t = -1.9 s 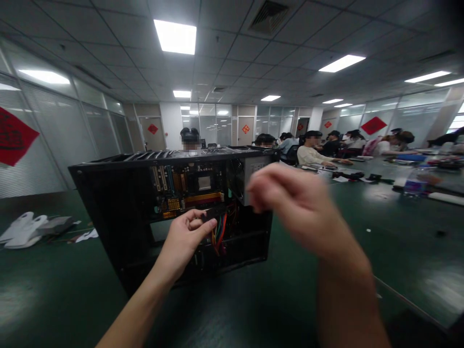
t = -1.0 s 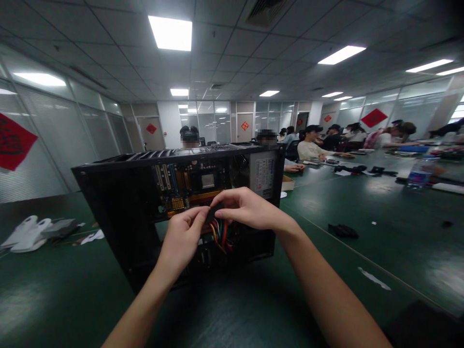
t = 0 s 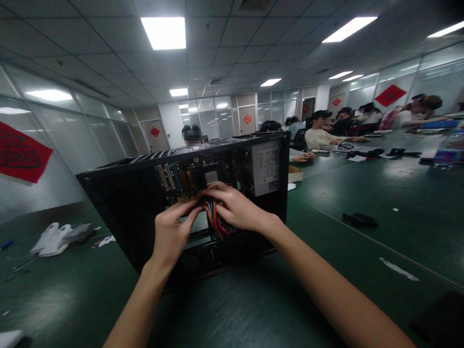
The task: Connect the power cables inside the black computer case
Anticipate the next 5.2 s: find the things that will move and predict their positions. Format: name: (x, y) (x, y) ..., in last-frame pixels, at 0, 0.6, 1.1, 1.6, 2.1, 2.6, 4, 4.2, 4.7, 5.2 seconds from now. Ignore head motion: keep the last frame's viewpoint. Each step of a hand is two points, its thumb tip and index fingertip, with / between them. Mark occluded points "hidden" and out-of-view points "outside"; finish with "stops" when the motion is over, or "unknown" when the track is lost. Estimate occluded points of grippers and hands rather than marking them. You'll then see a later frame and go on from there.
left hand: (201, 209)/(202, 200) (200, 214)/(201, 207) (212, 210)/(214, 207) (210, 212)/(213, 208) (211, 211)/(214, 209) (211, 209)/(211, 210) (208, 211)/(209, 212) (208, 210)/(209, 213) (214, 213)/(211, 218) (214, 213)/(211, 217)
right hand: (215, 203)/(197, 194) (230, 205)/(226, 204) (229, 210)/(226, 208) (229, 214)/(226, 211) (228, 215)/(226, 213) (228, 216)/(226, 214) (226, 207)/(221, 205) stops

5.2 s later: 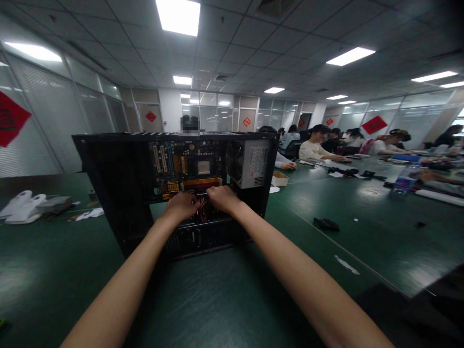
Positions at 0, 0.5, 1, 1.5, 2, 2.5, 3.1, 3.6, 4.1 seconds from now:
left hand: (201, 201)/(197, 205) (198, 195)/(197, 193) (199, 196)/(199, 195) (198, 196)/(198, 195) (199, 196)/(199, 196) (199, 197)/(199, 199) (199, 197)/(200, 199) (199, 196)/(200, 195) (208, 210)/(202, 220)
right hand: (210, 195)/(210, 195) (211, 194)/(208, 194) (215, 196)/(210, 196) (215, 197)/(212, 197) (216, 198)/(212, 197) (217, 196)/(213, 196) (216, 196)/(213, 196) (217, 191)/(217, 194) (238, 218)/(241, 218)

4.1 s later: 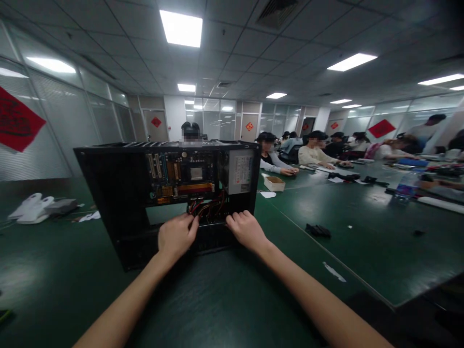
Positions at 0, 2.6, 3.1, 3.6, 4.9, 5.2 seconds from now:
black computer case: (176, 203) (170, 232) (193, 205) (205, 192) (192, 202) (190, 202)
multicolored power cable bundle with connector: (202, 209) hidden (132, 209) (186, 210) stops
right hand: (227, 222)/(231, 223) (119, 284)/(125, 275) (185, 266)/(192, 247) (238, 217)/(242, 216) (235, 226)/(241, 225) (235, 226)/(240, 225)

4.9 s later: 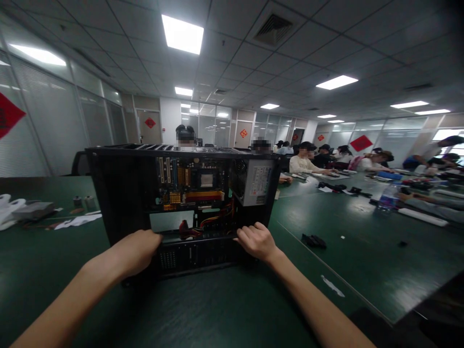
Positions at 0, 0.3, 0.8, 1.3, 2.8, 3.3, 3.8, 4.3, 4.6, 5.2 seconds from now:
multicolored power cable bundle with connector: (189, 230) (189, 230) (189, 230) (185, 225) (240, 191) (223, 187) (200, 184) (192, 182) (201, 184) (211, 180)
left hand: (151, 250)/(160, 251) (152, 252)/(159, 252) (168, 255)/(175, 252) (173, 258)/(184, 248) (218, 212)/(213, 202) (220, 209)/(211, 186) (212, 209)/(210, 179) (205, 206)/(207, 182) (205, 204)/(207, 180) (209, 205)/(207, 178)
right hand: (234, 238)/(240, 236) (234, 238)/(239, 237) (225, 241)/(229, 237) (181, 236)/(189, 231) (225, 182)/(224, 187) (220, 187)/(219, 191) (208, 185)/(205, 188) (201, 199)/(195, 198) (204, 199)/(193, 194) (206, 194)/(193, 186)

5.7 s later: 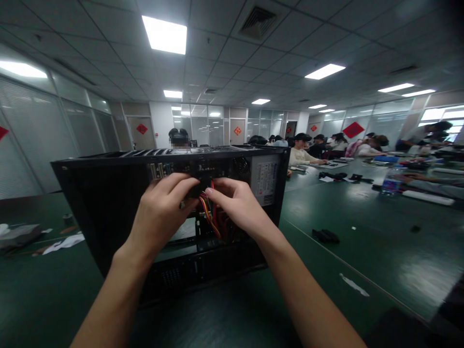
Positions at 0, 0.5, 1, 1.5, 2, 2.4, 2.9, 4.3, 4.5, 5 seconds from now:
multicolored power cable bundle with connector: (210, 208) (206, 216) (205, 227) (205, 226) (204, 229) (204, 228) (203, 228) (207, 227) stops
left hand: (196, 199)/(199, 184) (198, 203)/(202, 198) (200, 219)/(203, 215) (199, 219)/(203, 217) (199, 219)/(198, 216) (198, 220)/(198, 219) (198, 219)/(200, 217) (200, 216)/(204, 216) stops
right hand: (206, 190)/(201, 189) (213, 202)/(201, 197) (217, 216)/(215, 213) (216, 219)/(214, 216) (215, 219)/(211, 216) (213, 215)/(208, 213) (214, 215)/(207, 214) (218, 215)/(214, 216) stops

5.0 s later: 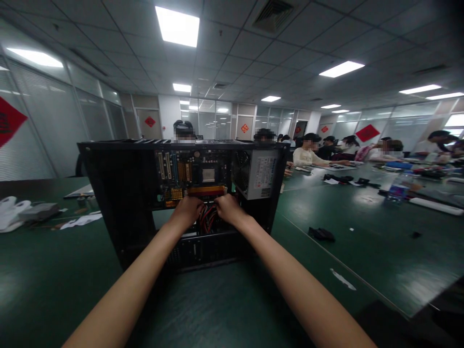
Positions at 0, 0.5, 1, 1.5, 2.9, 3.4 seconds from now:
left hand: (203, 206)/(205, 208) (203, 206)/(204, 208) (195, 216)/(194, 220) (191, 203)/(187, 211) unknown
right hand: (217, 205)/(215, 206) (218, 205)/(215, 205) (223, 220)/(230, 219) (240, 231)/(246, 230) unknown

